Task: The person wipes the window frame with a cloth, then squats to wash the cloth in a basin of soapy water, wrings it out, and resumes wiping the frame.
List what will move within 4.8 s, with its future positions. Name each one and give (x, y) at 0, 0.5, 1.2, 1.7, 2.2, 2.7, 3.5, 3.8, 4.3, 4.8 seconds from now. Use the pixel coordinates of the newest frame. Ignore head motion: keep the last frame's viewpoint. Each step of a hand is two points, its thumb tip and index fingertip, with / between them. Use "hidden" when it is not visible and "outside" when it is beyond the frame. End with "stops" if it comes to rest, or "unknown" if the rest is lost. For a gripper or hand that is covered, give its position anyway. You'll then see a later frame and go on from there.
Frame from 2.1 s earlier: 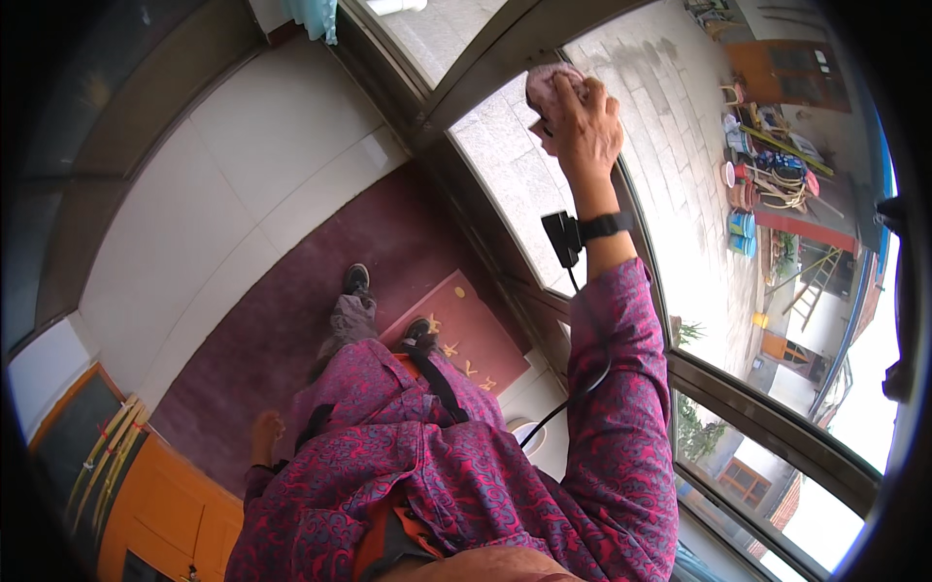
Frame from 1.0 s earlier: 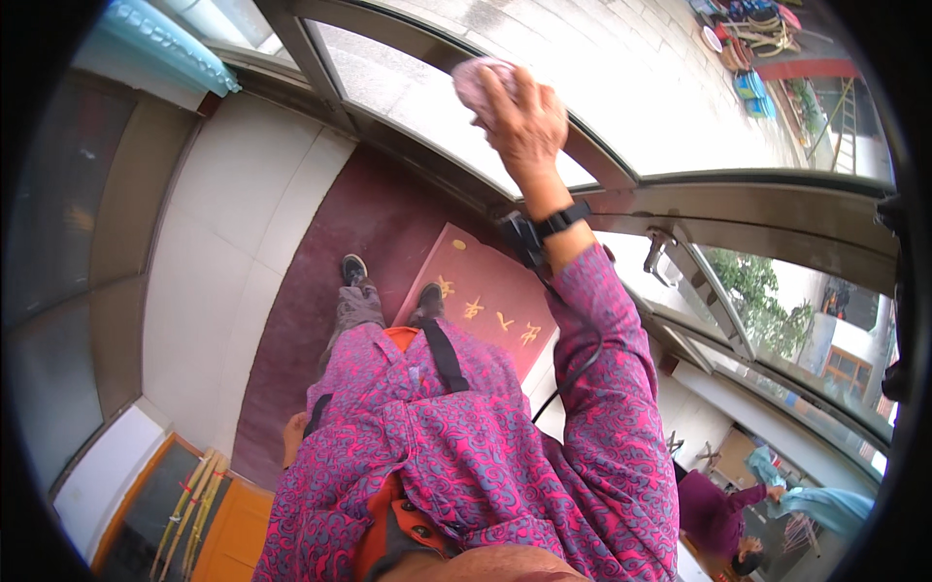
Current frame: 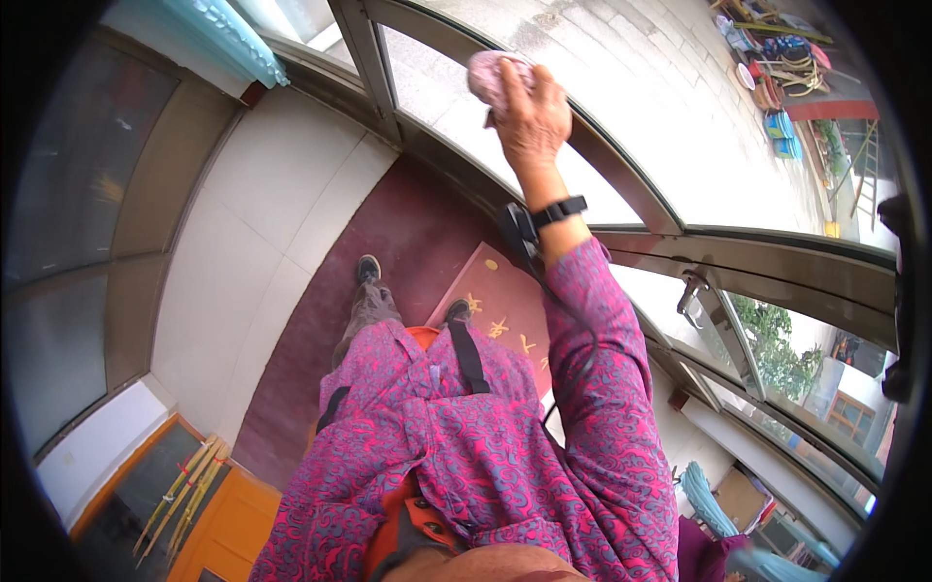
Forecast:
pink cloth: (495, 80) (610, 219) (483, 97) outside (341, 12) (353, 36) outside (331, 4) outside hidden
left hand: (324, 416)/(327, 411) (265, 387)/(267, 384) (319, 393)/(320, 389) (321, 402)/(324, 396) (324, 397)/(326, 394) (334, 398)/(337, 393) (332, 403)/(334, 399) (333, 397)/(335, 393) (331, 392)/(332, 388) (309, 362)/(310, 359)
right hand: (497, 100)/(504, 62) (615, 222)/(644, 215) (481, 111)/(490, 80) outside (350, 8)/outside (364, 33)/(343, 18) outside (343, 9)/outside outside unknown

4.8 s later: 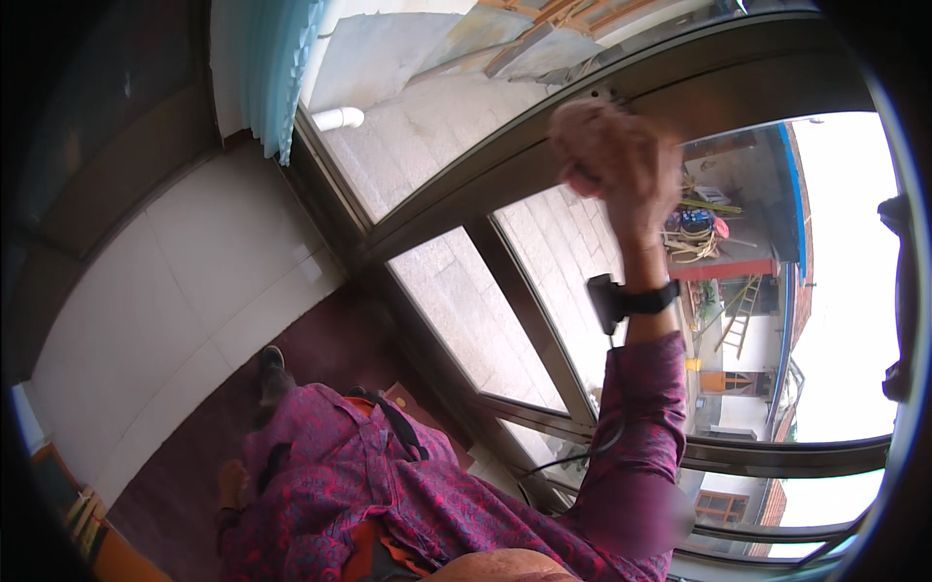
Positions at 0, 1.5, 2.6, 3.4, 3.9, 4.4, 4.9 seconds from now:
pink cloth: (584, 138) (604, 107) (789, 62) (629, 77) (827, 107) (695, 122) (555, 181)
left hand: (245, 470)/(246, 467) (218, 457)/(216, 455) (207, 412)/(203, 411) (210, 409)/(206, 408) (217, 420)/(212, 419) (220, 435)/(215, 434) (229, 457)/(224, 456)
right hand: (605, 153)/(610, 122) (639, 123)/(638, 85) (815, 63)/(817, 54) (652, 96)/(646, 67) unknown

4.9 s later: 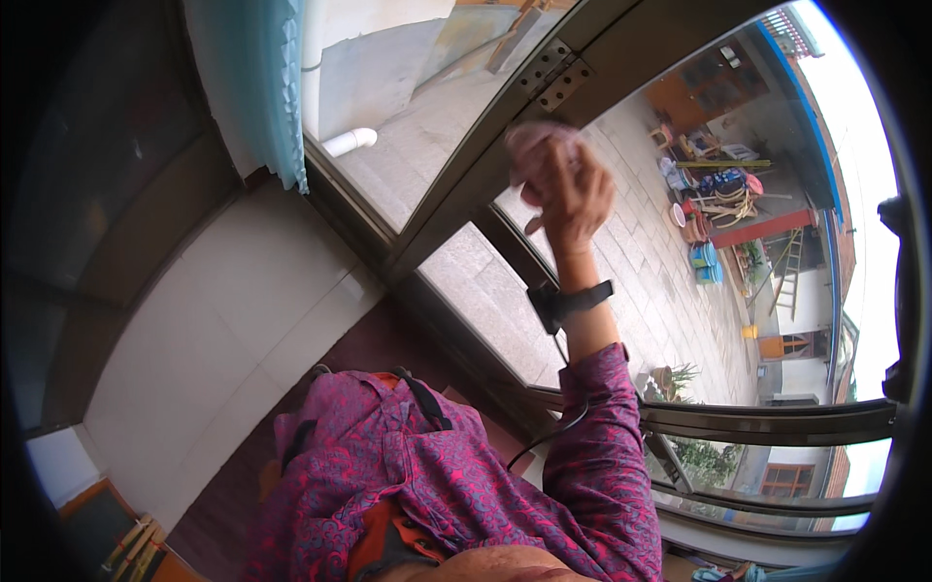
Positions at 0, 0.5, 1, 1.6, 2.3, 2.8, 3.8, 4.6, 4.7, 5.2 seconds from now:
pink cloth: (537, 154) (532, 166) (399, 261) (443, 282) (478, 148) (486, 137) (479, 129) (483, 135) (480, 154) (464, 166)
left hand: (282, 473)/(278, 472) (283, 474)/(281, 472) (305, 328)/(311, 312) (405, 297)/(402, 276) (470, 106)/(468, 91) (524, 167)/(517, 109) (515, 162)/(519, 99) (517, 173)/(526, 112) (515, 185)/(529, 126) (495, 199)/(491, 141)
right hand: (549, 169)/(552, 140) (542, 182)/(542, 152) (412, 261)/(415, 233) (469, 274)/(448, 261) (488, 165)/(460, 158) (476, 186)/(470, 173) (468, 188)/(460, 178) (465, 192)/(458, 183) (459, 198)/(455, 189) (450, 218)/(444, 208)

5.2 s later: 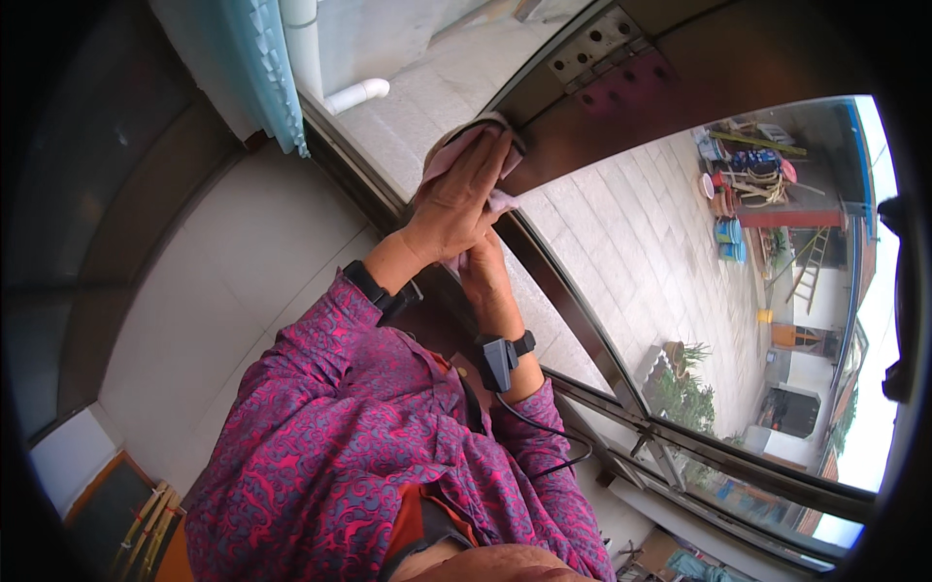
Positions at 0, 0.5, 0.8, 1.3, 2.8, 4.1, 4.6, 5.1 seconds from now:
pink cloth: (473, 157) (555, 161) (532, 161) (535, 261) (605, 376) (605, 382) (594, 364) (563, 414)
left hand: (511, 204)/(508, 134) (584, 221)/(630, 149) (572, 219)/(591, 143) (546, 302)/(581, 247) (275, 323)/(283, 312) (287, 370)/(294, 359) (255, 429)/(259, 419) (303, 467)/(306, 460)
right hand: (456, 219)/(449, 202) (517, 223)/(512, 201) (503, 223)/(495, 197) (525, 290)/(527, 233) (603, 381)/(629, 365) (605, 389)/(635, 378) (602, 373)/(622, 364) (577, 414)/(585, 404)

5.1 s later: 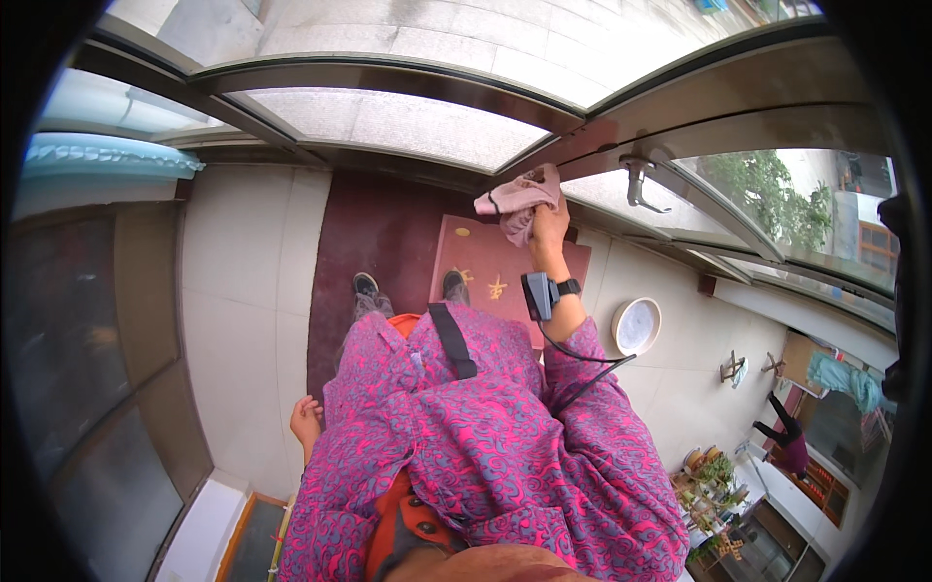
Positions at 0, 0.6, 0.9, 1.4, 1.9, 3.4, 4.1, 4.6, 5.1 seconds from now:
pink cloth: (521, 202) (551, 162) (564, 140) (596, 155) (699, 139) (559, 191) (587, 188) (544, 167) (554, 215)
left hand: (307, 404)/(309, 397) (310, 408)/(312, 402) (314, 415)/(316, 408) (323, 417)/(323, 409) (324, 405)/(325, 399) (347, 435)/(347, 428) (347, 445)/(349, 439) (337, 437)/(338, 432) (324, 420)/(326, 413)
right hand: (539, 192)/(546, 175) (575, 159)/(574, 143) (600, 141)/(583, 122) (641, 149)/(615, 127) (733, 171)/(727, 133) (574, 184)/(586, 173) (599, 183)/(608, 178) (567, 159)/(568, 145) (578, 215)/(581, 203)

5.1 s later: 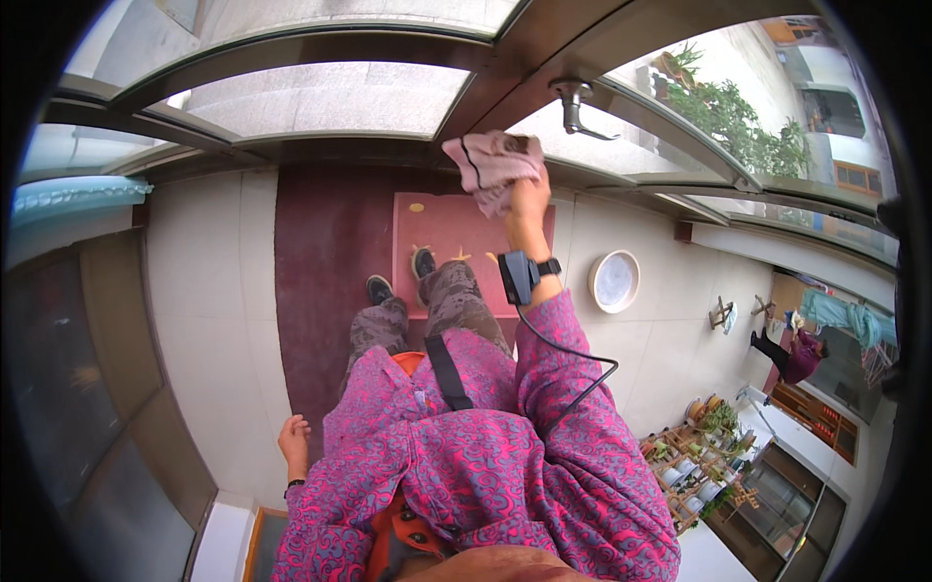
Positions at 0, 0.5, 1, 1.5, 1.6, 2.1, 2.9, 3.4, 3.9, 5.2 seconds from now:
pink cloth: (494, 167) (670, 153) (587, 111) (678, 150) (703, 167) (744, 197) (742, 193) (697, 181) (744, 193) (652, 136)
left hand: (298, 422)/(299, 415) (361, 289)/(361, 274) (529, 110)/(508, 91) (527, 105)/(516, 100) (521, 104)/(510, 99) (486, 97)/(473, 96) (460, 94)/(446, 93) (496, 102)/(487, 100) (519, 106)/(510, 106) (520, 104)/(513, 104)
right hand: (520, 163)/(523, 150) (662, 158)/(693, 133) (601, 102)/(600, 80) (688, 161)/(695, 136) (707, 176)/(719, 154) (746, 200)/(757, 187) (744, 197)/(752, 187) (706, 188)/(719, 169) (743, 191)/(756, 182) (657, 140)/(666, 113)

